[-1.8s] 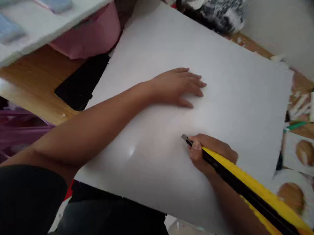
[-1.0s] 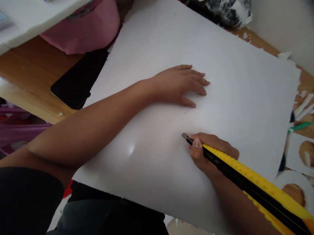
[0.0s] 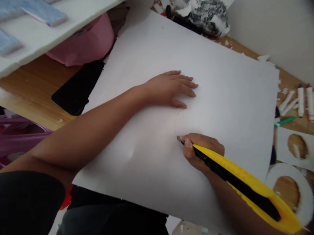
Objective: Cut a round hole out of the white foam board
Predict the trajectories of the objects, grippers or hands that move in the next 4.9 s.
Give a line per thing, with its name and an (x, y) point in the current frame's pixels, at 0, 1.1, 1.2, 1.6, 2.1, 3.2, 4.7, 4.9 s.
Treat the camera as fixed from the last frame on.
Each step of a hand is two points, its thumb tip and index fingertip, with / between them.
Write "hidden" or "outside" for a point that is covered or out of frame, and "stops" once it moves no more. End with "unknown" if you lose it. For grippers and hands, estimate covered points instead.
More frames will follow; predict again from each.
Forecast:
yellow and black utility knife: (231, 175) (224, 181) (222, 182) (221, 184) (225, 188) (244, 197) (224, 91) (226, 85)
left hand: (185, 107)/(195, 99) (184, 107)/(195, 99) (184, 107)/(195, 99) (185, 106)/(195, 98) (188, 105)/(196, 97) (185, 104)/(194, 95) (184, 95)/(193, 92) (182, 95)/(192, 94)
right hand: (187, 141)/(182, 144) (192, 152)/(185, 149) (193, 154)/(186, 152) (193, 156)/(186, 152) (192, 158)/(188, 155) (196, 165)/(200, 169) (212, 108)/(196, 99) (209, 90)/(200, 100)

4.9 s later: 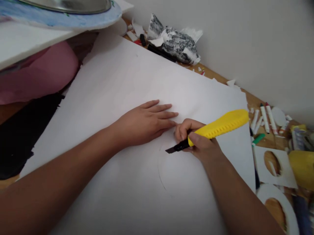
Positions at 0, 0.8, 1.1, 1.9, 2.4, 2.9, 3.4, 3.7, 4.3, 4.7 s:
right hand: (194, 138)/(185, 140) (176, 137)/(177, 143) (175, 138)/(177, 143) (175, 136)/(178, 142) (177, 135)/(177, 142) (175, 136)/(177, 143) (176, 136)/(177, 142) (173, 136)/(177, 144) (169, 136)/(173, 142) (171, 131)/(174, 140)

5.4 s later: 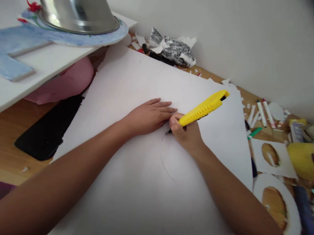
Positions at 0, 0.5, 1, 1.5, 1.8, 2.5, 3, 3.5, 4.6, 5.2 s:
yellow and black utility knife: (199, 112) (203, 108) (206, 112) (202, 113) (198, 116) (207, 111) (214, 108) (213, 109) (206, 116) (212, 110)
right hand: (169, 121)/(175, 130) (177, 114)/(178, 123) (178, 116)/(179, 125) (175, 119)/(177, 127) (169, 124)/(175, 129) (179, 115)/(181, 124) (183, 111)/(183, 120) (183, 113)/(182, 122) (175, 119)/(176, 126) (180, 114)/(180, 123)

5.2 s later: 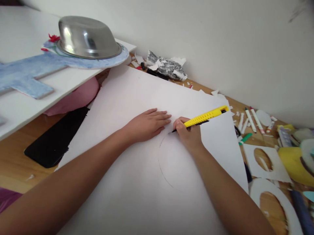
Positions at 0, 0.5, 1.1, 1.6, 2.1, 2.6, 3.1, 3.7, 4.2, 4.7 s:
yellow and black utility knife: (202, 118) (202, 116) (202, 116) (203, 118) (203, 117) (212, 119) (212, 118) (218, 125) (220, 126) (225, 123)
left hand: (164, 127)/(172, 121) (164, 127)/(172, 121) (165, 127)/(172, 121) (164, 127)/(172, 121) (162, 128)/(171, 127) (161, 127)/(172, 127) (158, 126)/(171, 126) (151, 125)/(172, 131) (161, 124)/(175, 127) (183, 128)/(187, 118)
right hand: (175, 122)/(176, 130) (179, 118)/(179, 127) (178, 121)/(179, 127) (178, 122)/(180, 129) (179, 122)/(183, 130) (186, 117)/(187, 128) (187, 118)/(188, 127) (188, 123)/(189, 130) (196, 123)/(193, 128) (202, 121)/(195, 125)

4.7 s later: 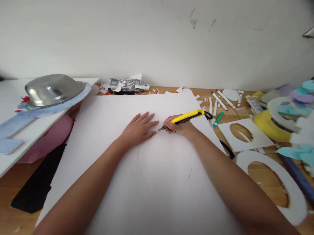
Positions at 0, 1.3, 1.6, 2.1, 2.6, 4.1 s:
left hand: (156, 133)/(159, 123) (158, 140)/(162, 125) stops
right hand: (164, 123)/(164, 128) (163, 123)/(166, 130) (162, 125)/(166, 130) (164, 123)/(168, 130) (163, 125)/(169, 131) (166, 125)/(175, 130)

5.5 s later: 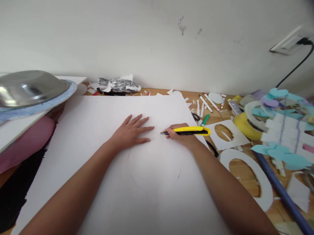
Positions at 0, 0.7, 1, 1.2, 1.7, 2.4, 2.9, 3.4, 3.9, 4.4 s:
yellow and black utility knife: (186, 131) (190, 134) (189, 136) (189, 141) (193, 141) (196, 145) (197, 145) (202, 145) (197, 144) (200, 148)
right hand: (166, 129)/(165, 135) (168, 130)/(169, 138) (168, 131)/(169, 138) (170, 137)/(167, 137) (172, 137)/(169, 138) (174, 138)/(176, 145) (174, 139)/(170, 139) (179, 139)/(175, 138) (175, 140)/(172, 141) (178, 141)/(172, 140)

